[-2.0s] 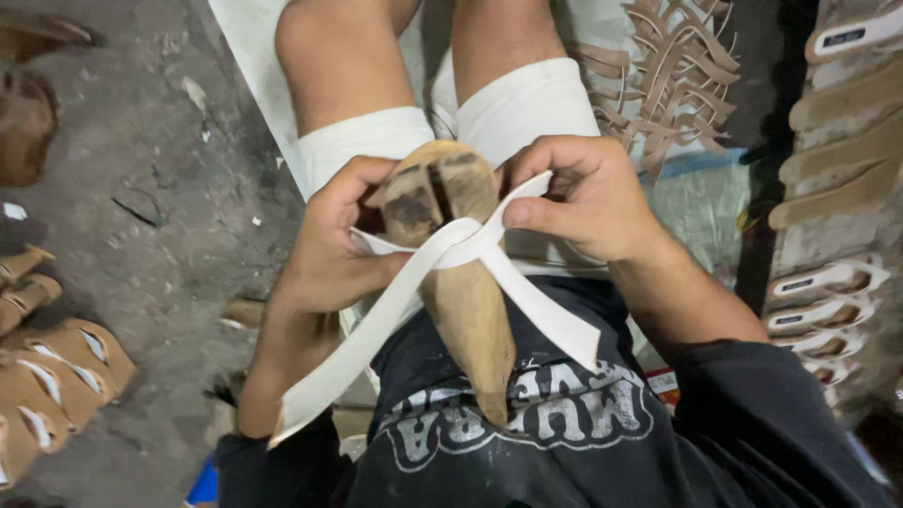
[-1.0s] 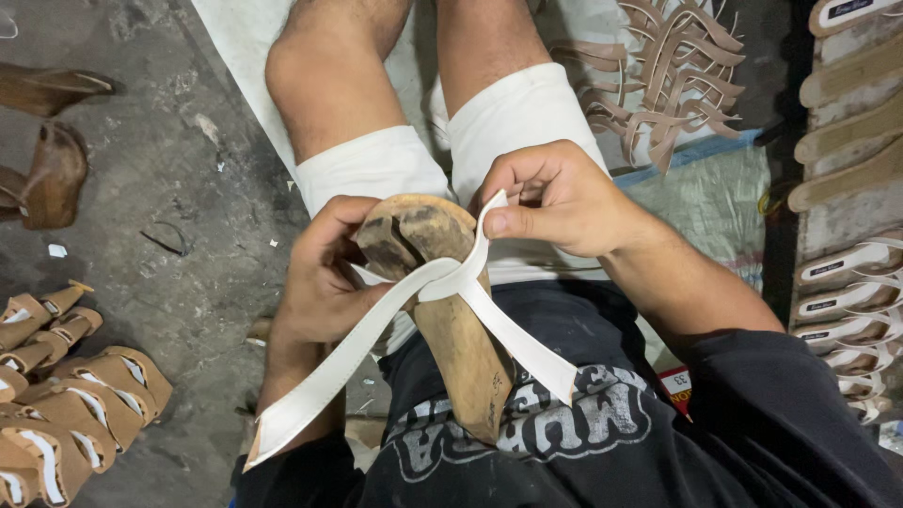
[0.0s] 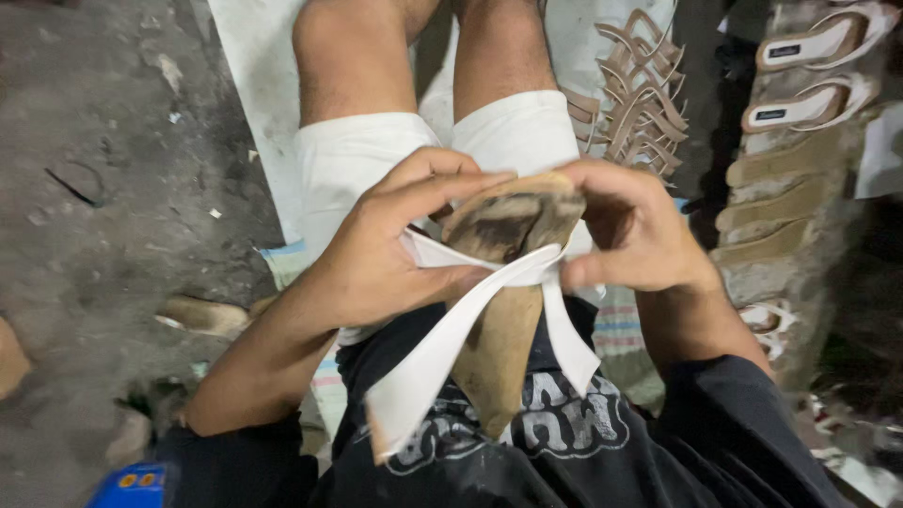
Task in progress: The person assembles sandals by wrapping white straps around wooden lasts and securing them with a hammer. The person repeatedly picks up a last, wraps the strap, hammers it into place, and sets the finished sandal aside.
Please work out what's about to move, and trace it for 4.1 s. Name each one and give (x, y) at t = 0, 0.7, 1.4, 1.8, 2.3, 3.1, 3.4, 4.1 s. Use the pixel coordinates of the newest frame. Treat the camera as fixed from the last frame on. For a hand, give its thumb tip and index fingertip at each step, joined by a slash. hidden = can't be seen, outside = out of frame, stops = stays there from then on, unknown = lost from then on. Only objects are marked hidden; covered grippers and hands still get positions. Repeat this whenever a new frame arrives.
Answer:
wooden shoe last: (505, 299) (490, 321) (495, 332) (490, 320) (465, 277) (472, 290) (484, 308) (478, 318)
sandal with crossed white straps: (525, 268) (518, 260) (531, 285) (510, 250) (464, 229) (478, 248) (496, 255) (487, 264)
left hand: (496, 281)/(509, 182) (470, 217)/(449, 208) (485, 233)/(528, 219) (483, 179)/(550, 184) (431, 243)/(417, 178) (451, 297)/(442, 293) (469, 292)/(461, 286) (439, 291)/(437, 301)
right hand: (561, 283)/(524, 191) (552, 200)/(535, 178) (531, 257)/(517, 226) (486, 175)/(483, 164) (503, 215)/(508, 165) (528, 267)/(538, 265) (491, 205)/(495, 174) (467, 204)/(470, 186)

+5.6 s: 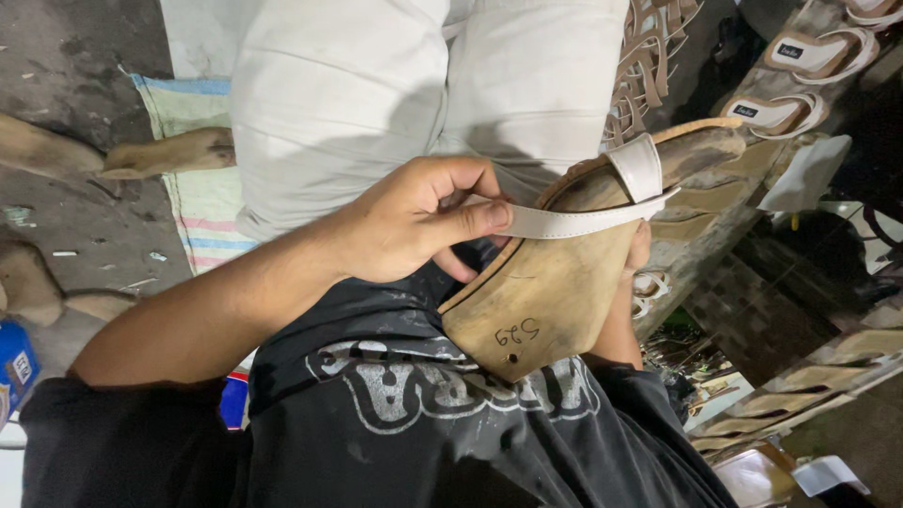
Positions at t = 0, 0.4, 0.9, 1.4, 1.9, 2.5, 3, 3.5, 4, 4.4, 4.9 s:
wooden shoe last: (564, 275) (562, 278) (566, 290) (570, 317) (547, 487) (514, 210) (400, 210) (418, 237) (452, 280) (433, 176) hidden
sandal with crossed white straps: (621, 198) (622, 205) (631, 209) (638, 248) (635, 433) (537, 158) (409, 137) (412, 168) (472, 168) (468, 73) (511, 62)
left hand: (502, 213)/(503, 225) (510, 221)/(500, 230) (510, 222)/(496, 228) (530, 263)/(532, 251) (532, 400)/(515, 367) (522, 254)/(539, 94) (373, 204)/(421, 103) (402, 249)/(449, 128) (464, 209)/(587, 63) (472, 131)/(467, 19) (513, 100)/outside
right hand: (627, 215)/(593, 181) (635, 229)/(593, 187) (649, 226)/(596, 182) (636, 285)/(629, 210) (684, 395)/(668, 381) (572, 223)/(577, 233) (491, 183)/(475, 194) (482, 210)/(469, 210) (500, 283)/(424, 245) (471, 156)/(460, 98) (490, 159)/(499, 71)

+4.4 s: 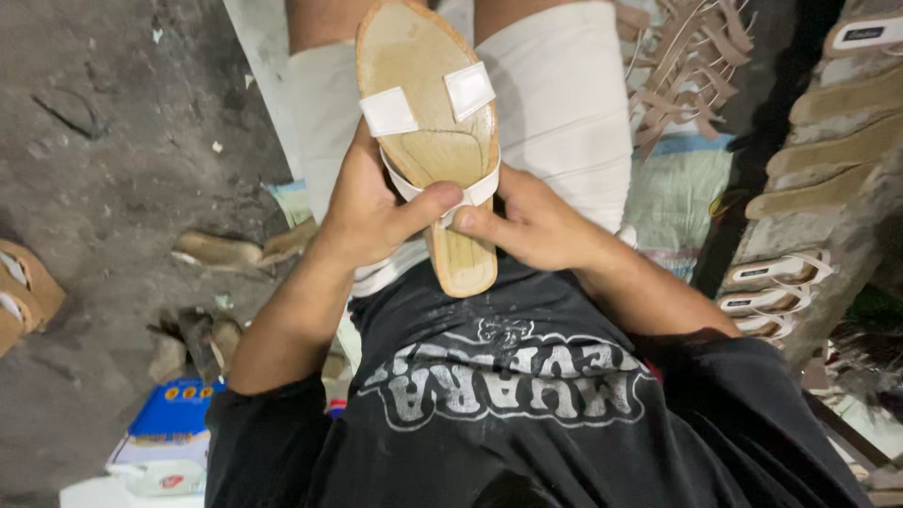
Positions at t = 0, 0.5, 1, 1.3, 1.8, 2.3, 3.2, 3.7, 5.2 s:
wooden shoe last: (432, 240) hidden hidden hidden (465, 9) (445, 6) (442, 91) (445, 92) hidden
sandal with crossed white straps: (437, 148) (467, 128) (469, 46) (454, 26) (476, 59) (465, 55) (455, 44) (463, 42) (467, 35)
hammer: hidden hidden hidden (630, 160) (626, 180) (772, 311) (563, 135) (530, 120) (704, 222)
left hand: (452, 194)/(423, 108) (463, 165)/(456, 73) (398, 80)/(334, 13) (366, 49)/outside (389, 25)/outside (387, 15)/outside (399, 2)/outside (407, 4)/outside outside
right hand: (457, 215)/(446, 165) (477, 212)/(476, 130) (536, 228)/(525, 200) (710, 14)/(707, 23) (620, 111)/(629, 121) (617, 148)/(582, 146) (555, 160)/(540, 183) (547, 176)/(552, 172) (695, 215)/(628, 182)

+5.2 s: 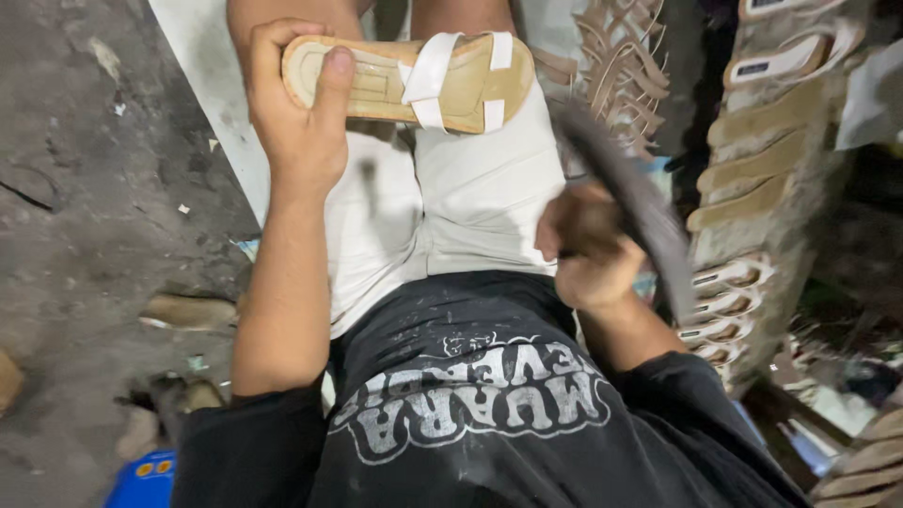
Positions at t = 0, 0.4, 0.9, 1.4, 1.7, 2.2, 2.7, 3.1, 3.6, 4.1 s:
wooden shoe last: hidden hidden hidden hidden hidden hidden (408, 144) (385, 190) (419, 245) (397, 247)
sandal with crossed white straps: (409, 82) (433, 81) (434, 86) (438, 66) (460, 70) (512, 87) (369, 109) (323, 170) (215, 157) (336, 141)
hammer: (628, 212) (608, 202) (705, 142) (607, 114) (680, 112) (552, 214) hidden hidden hidden hidden
left hand: (341, 58)/(317, 46) (341, 44)/(318, 29) (333, 61)/(303, 34) (327, 47)/(301, 19) (360, 53)/outside (440, 140)/(445, 28) (326, 154)/(333, 19) (157, 145)/(285, 68) outside/(101, 31) (58, 38)/outside
right hand: (618, 206)/(561, 188) (602, 198)/(549, 212) (675, 170)/(598, 178) (630, 139)/(588, 145) (651, 138)/(607, 145) (534, 219)/(537, 221) (472, 246)/(485, 139) (457, 252)/(452, 192) (474, 255)/(463, 193) (501, 199)/(472, 189)

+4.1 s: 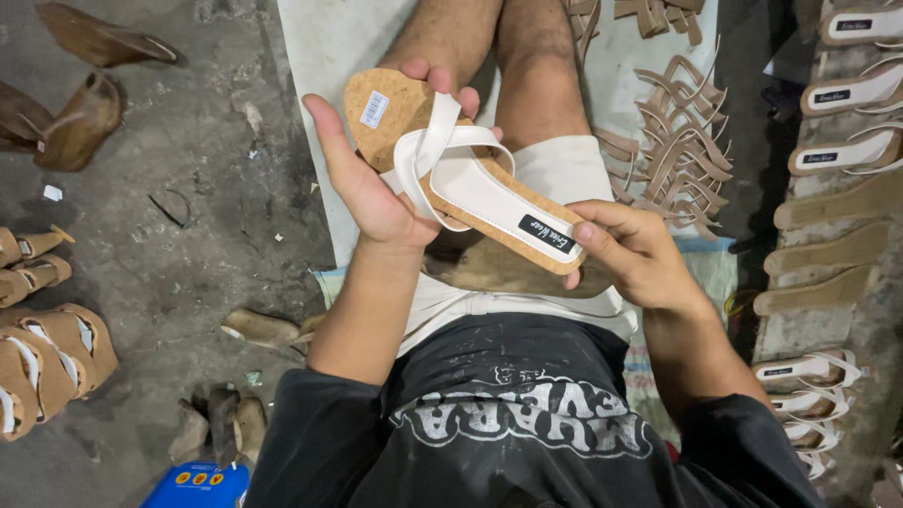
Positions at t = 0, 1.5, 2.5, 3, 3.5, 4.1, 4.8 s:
wooden shoe last: (487, 265) (548, 238) (550, 304) (544, 185) (508, 246) (527, 301) (516, 258)
sandal with crossed white straps: (463, 172) (818, 333) stops
tan sandal sole: (815, 294) (815, 294) (592, 211) (414, 132) (496, 127) (534, 192) (518, 163)
left hand: (300, 105)/(415, 79) (558, 200)/(555, 193) (452, 123)/(497, 110) (369, 158)/(394, 113) (438, 186)/(531, 191) (475, 232)/(559, 248) (510, 211)/(496, 180)
right hand: (581, 230)/(555, 222) (785, 330)/(781, 324) (555, 299)/(567, 263) (584, 246)/(602, 198) (580, 229)/(579, 192) (588, 214)/(590, 195) (618, 141)/(616, 138)

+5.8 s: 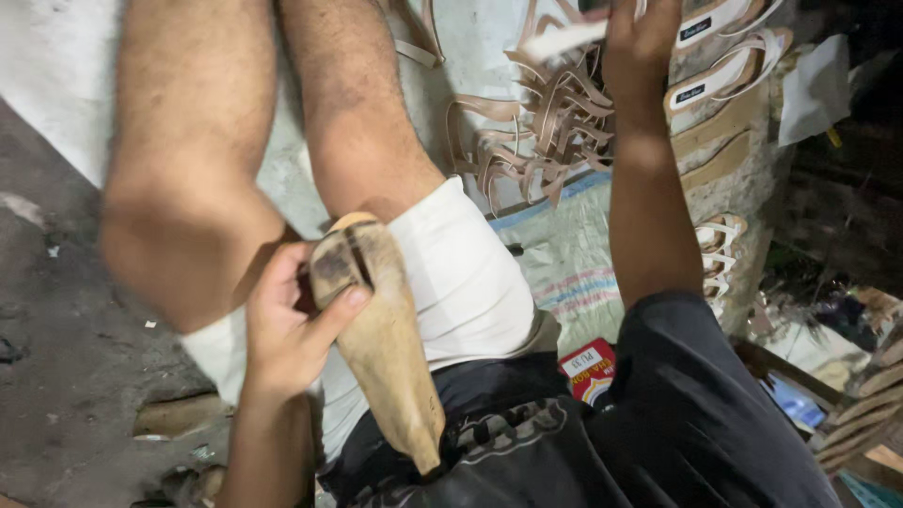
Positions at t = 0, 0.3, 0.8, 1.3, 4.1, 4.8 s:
wooden shoe last: (378, 339) (397, 423) (386, 484) (388, 474) (375, 279) (397, 377)
tan sandal sole: (356, 220) (371, 292) (341, 383) (346, 365) (357, 200) (364, 251)
white strap: (525, 166) (492, 315) (369, 467) (374, 430) (388, 258) (393, 317)
left hand: (364, 294)/(341, 256) (392, 361)/(364, 293) (391, 428)/(358, 377) (390, 453)/(355, 361) (367, 261)/(353, 219) (384, 332)/(362, 271)

